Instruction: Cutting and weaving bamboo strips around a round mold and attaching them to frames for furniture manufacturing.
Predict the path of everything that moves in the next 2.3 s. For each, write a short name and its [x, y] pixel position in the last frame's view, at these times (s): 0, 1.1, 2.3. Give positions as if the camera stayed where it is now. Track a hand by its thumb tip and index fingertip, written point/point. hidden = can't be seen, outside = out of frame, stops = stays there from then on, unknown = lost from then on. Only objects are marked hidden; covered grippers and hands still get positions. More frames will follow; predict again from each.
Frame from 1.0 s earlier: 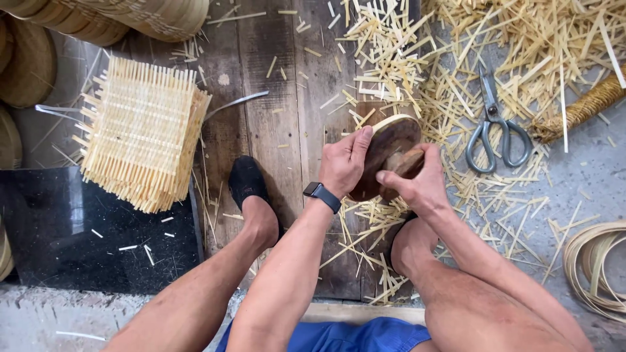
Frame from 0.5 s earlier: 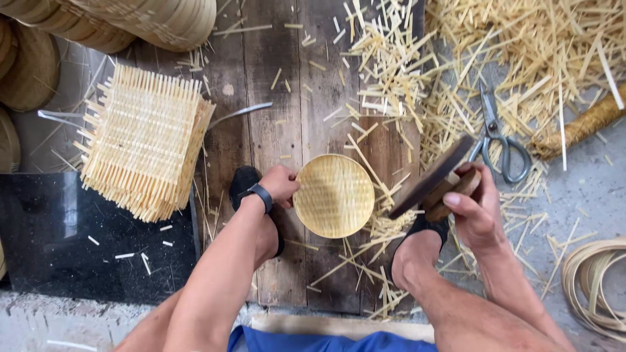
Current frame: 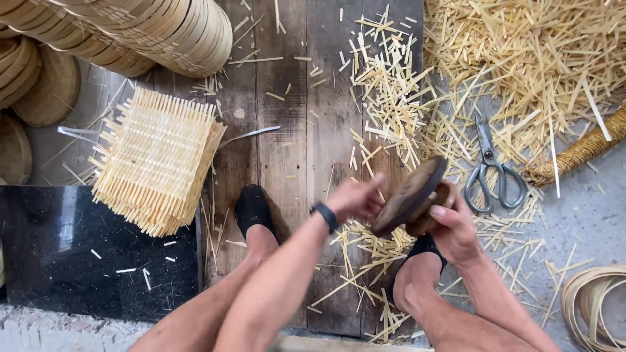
round dark wooden mold: [412, 197] [361, 162] hidden
square woven bamboo mat: [155, 149] [189, 112] [364, 165]
left hand: [380, 176]/[382, 191] [187, 143]/[192, 137] [325, 170]/[312, 156]
right hand: [438, 210]/[434, 180] [415, 171]/[411, 172] [467, 172]/[473, 173]

